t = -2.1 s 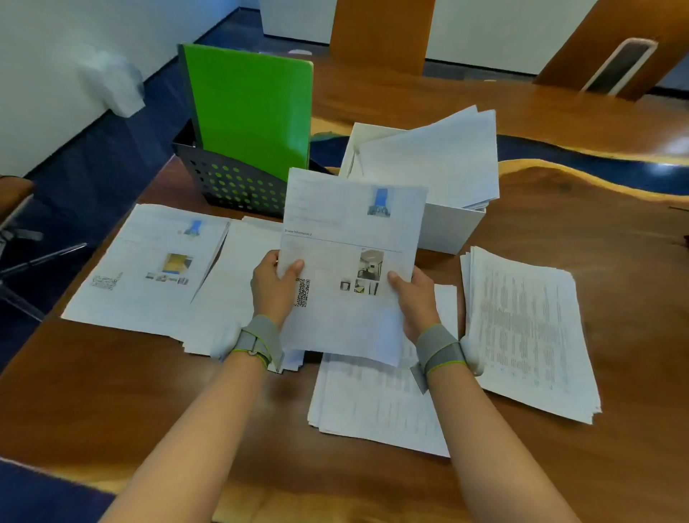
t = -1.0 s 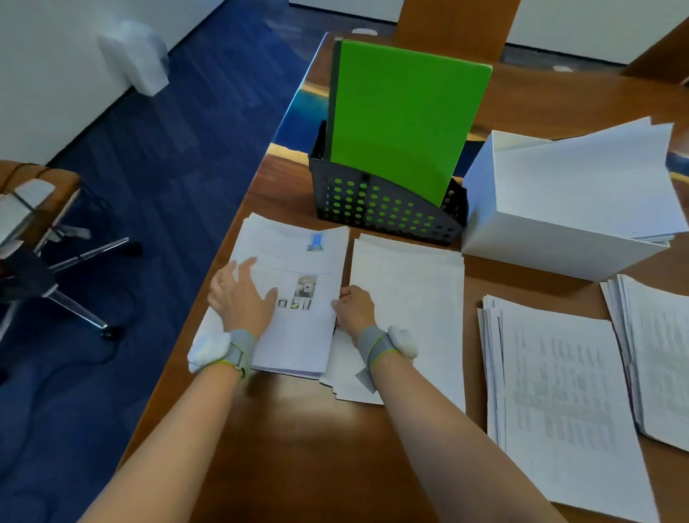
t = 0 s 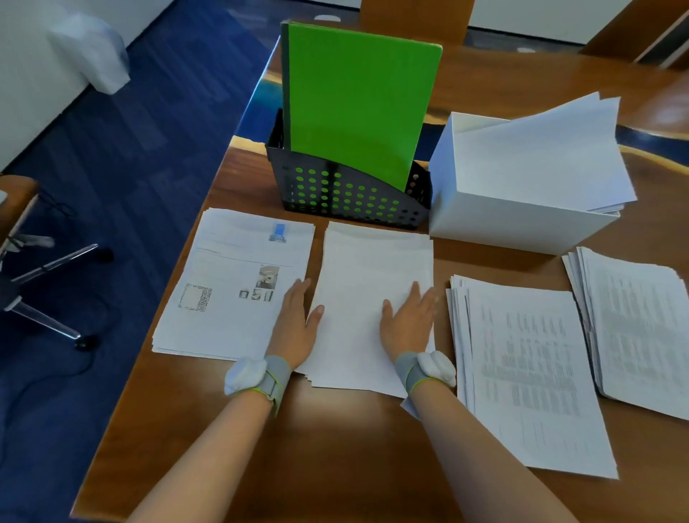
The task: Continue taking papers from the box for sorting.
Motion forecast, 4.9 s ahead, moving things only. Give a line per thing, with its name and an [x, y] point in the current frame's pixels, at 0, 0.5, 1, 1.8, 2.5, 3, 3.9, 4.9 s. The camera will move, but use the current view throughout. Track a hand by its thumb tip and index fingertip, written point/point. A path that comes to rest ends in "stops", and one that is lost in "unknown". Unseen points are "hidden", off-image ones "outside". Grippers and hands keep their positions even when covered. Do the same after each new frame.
bunch of sheets printed with tables: [530, 369] [530, 369] [530, 369] [535, 373] [505, 328] [501, 335] [501, 317] [570, 277]
left hand: [319, 303]/[306, 277] [340, 319]/[320, 288] [458, 343]/[461, 332] [482, 358]/[469, 337] [462, 317]/[450, 310] [449, 317]/[443, 314] [455, 307]/[436, 293] [513, 271]/[505, 255]
right hand: [389, 298]/[420, 281] [417, 305]/[442, 287] [524, 338]/[532, 317] [510, 356]/[538, 328] [562, 330]/[563, 341] [566, 327]/[596, 354] [577, 319]/[567, 326] [622, 296]/[613, 283]

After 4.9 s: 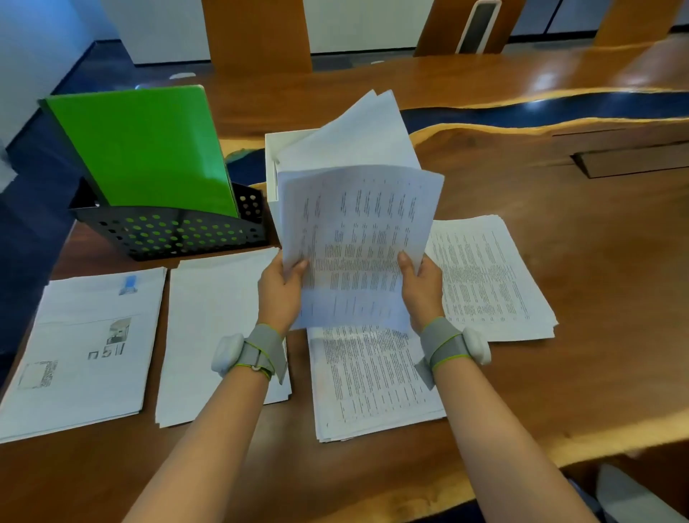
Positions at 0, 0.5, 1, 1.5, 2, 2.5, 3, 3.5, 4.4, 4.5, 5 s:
bunch of sheets printed with tables: [355, 250] [442, 293] [479, 276] [484, 275] [484, 275] [484, 275] [484, 275] [484, 275] hidden hidden hidden
sheets with dense printed text: [371, 372] [371, 372] [371, 372] [371, 372] [419, 326] [362, 329] [325, 314] [339, 322] [478, 283] [485, 277] [483, 275]
blank white sheet: hidden hidden hidden hidden hidden hidden [395, 316] [398, 333] [374, 336] stops
left hand: [302, 259]/[301, 247] [396, 287]/[390, 290] [438, 267]/[428, 266] [383, 300]/[383, 297] [333, 341]/[313, 329] [301, 326]/[294, 326] [277, 308]/[271, 313] [293, 311]/[284, 306] [425, 292]/[420, 295] [436, 285]/[427, 290] [435, 271]/[420, 264]
right hand: [401, 254]/[401, 244] [484, 275]/[485, 279] [519, 258]/[523, 254] [460, 274]/[461, 262] [381, 333]/[390, 305] [394, 310]/[404, 295] [417, 281]/[421, 292] [413, 284]/[404, 297] [512, 271]/[507, 278] [521, 266]/[519, 267] [512, 269]/[519, 259]

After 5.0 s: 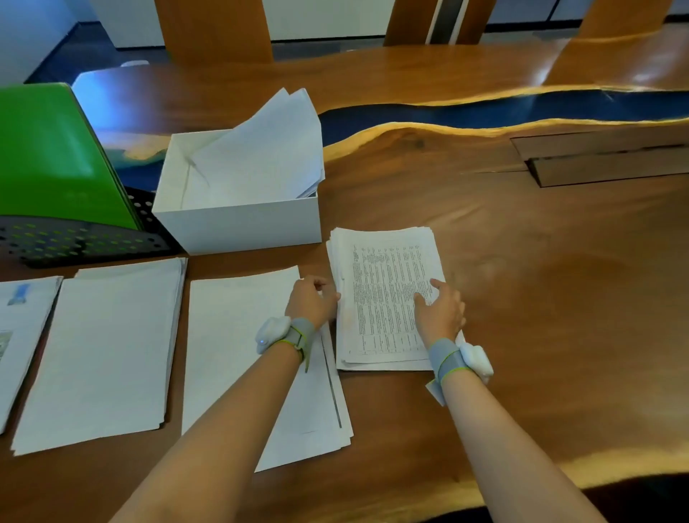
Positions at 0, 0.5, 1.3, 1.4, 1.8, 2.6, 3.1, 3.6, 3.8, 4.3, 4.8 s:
blank white sheet: [253, 361] [253, 361] [171, 344] [155, 345] [112, 350] hidden hidden hidden hidden hidden hidden
blank white sheet: hidden hidden [263, 376] [263, 376] [263, 376] [141, 340] [74, 355] [74, 355] hidden hidden hidden
blank white sheet: hidden hidden hidden hidden hidden [260, 374] [260, 374] [213, 355] [149, 337] [94, 352] [94, 352]
blank white sheet: hidden hidden hidden hidden hidden hidden hidden hidden [263, 376] [263, 376] [235, 384]
left hand: [337, 291]/[326, 282] [212, 351]/[186, 337] [95, 358]/[97, 354] [68, 358]/[72, 353] [33, 355]/[20, 349] [75, 342]/[78, 344] [95, 334]/[87, 323] [158, 344]/[156, 347] [80, 329]/[78, 332] [114, 340]/[105, 326] [208, 370]/[196, 354]
right hand: [419, 292]/[432, 280] [315, 323]/[314, 310] [250, 345]/[261, 317] [240, 350]/[251, 321] [241, 357]/[253, 329] [255, 348]/[276, 316] [252, 350]/[271, 318] [253, 347]/[273, 317] [250, 350]/[269, 319] [254, 353]/[271, 323] [255, 358]/[271, 327]

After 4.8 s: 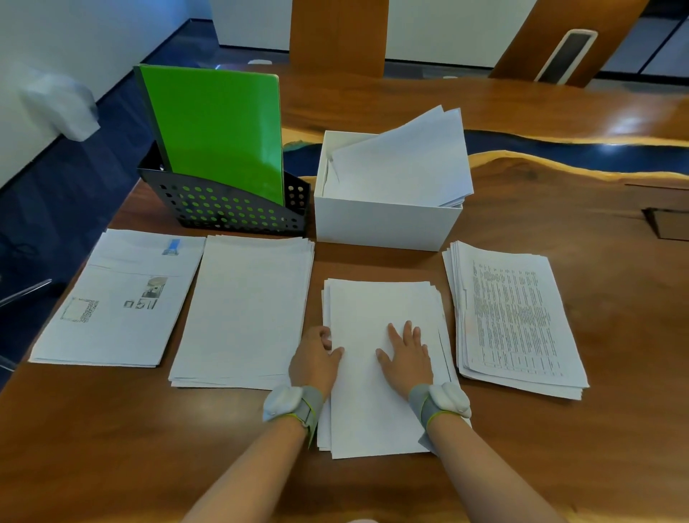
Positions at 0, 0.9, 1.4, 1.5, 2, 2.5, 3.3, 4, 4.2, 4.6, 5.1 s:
blank white sheet: [385, 364] [250, 305] [250, 305] [250, 305] [250, 305] hidden hidden hidden hidden hidden hidden
blank white sheet: hidden [385, 366] [385, 366] [385, 366] [313, 319] [252, 310] [252, 310] hidden hidden hidden hidden
blank white sheet: hidden hidden hidden hidden [386, 367] [386, 367] [376, 361] [248, 310] stops
bunch of blank white sheets: hidden hidden hidden hidden hidden hidden hidden [380, 363] [380, 363] [380, 369] [361, 352]
left hand: [341, 347]/[329, 331] [209, 281]/[197, 264] [347, 344]/[326, 325] [348, 346]/[330, 332] [282, 302]/[270, 301] [242, 281]/[216, 253] [332, 332]/[327, 334] [239, 276]/[222, 264] [314, 321]/[312, 314] [333, 335]/[327, 335] [314, 321]/[310, 323]
right hand: [380, 346]/[393, 321] [376, 344]/[394, 318] [388, 345]/[402, 320] [384, 345]/[398, 320] [409, 333]/[426, 314] [394, 343]/[406, 321] [383, 346]/[396, 322] [394, 345]/[412, 322] [410, 336]/[430, 319] [420, 330]/[419, 336] [418, 328]/[431, 338]

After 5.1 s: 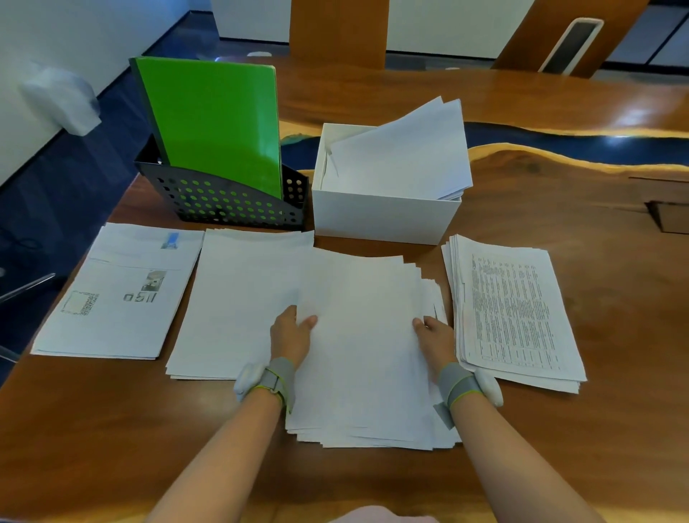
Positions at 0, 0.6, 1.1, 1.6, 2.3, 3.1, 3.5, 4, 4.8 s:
bunch of blank white sheets: [358, 345] [359, 343] [350, 339] [361, 343] [375, 346] [415, 231] [394, 260] [276, 290] [226, 293]
left hand: [312, 314]/[308, 317] [318, 321]/[302, 314] [303, 321]/[295, 313] [306, 314]/[302, 316] [328, 319]/[324, 309] [364, 239]/[355, 218] [351, 288]/[341, 274] [243, 288]/[231, 284] [327, 334]/[326, 325]
right hand: [416, 321]/[428, 331] [424, 315]/[447, 331] [429, 316]/[420, 309] [415, 312]/[438, 329] [408, 324]/[437, 296] [435, 226]/[449, 216] [415, 282]/[432, 263] [362, 303]/[368, 292] [397, 343]/[410, 320]

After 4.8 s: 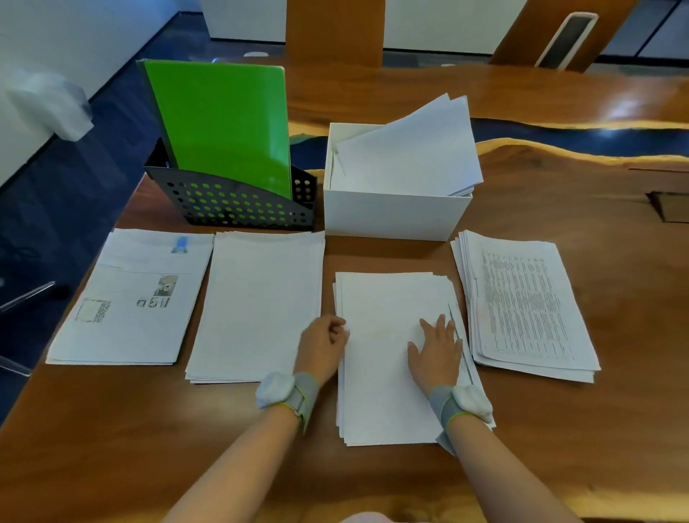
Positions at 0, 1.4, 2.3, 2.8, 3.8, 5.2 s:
a few blank white sheets: [396, 356] [365, 320] [319, 315] [267, 305] stops
printed sheets with black line: hidden [419, 368] [419, 368] [419, 368] [397, 335] [379, 319]
left hand: [345, 333]/[344, 324] [306, 311]/[302, 328] [278, 303]/[261, 286] [239, 292]/[212, 271] [349, 333]/[343, 333] [330, 306]/[324, 297]
right hand: [414, 339]/[425, 316] [413, 319]/[418, 322] [399, 289]/[379, 292] [390, 310]/[384, 313] [434, 315]/[454, 294] [444, 293]/[429, 296]

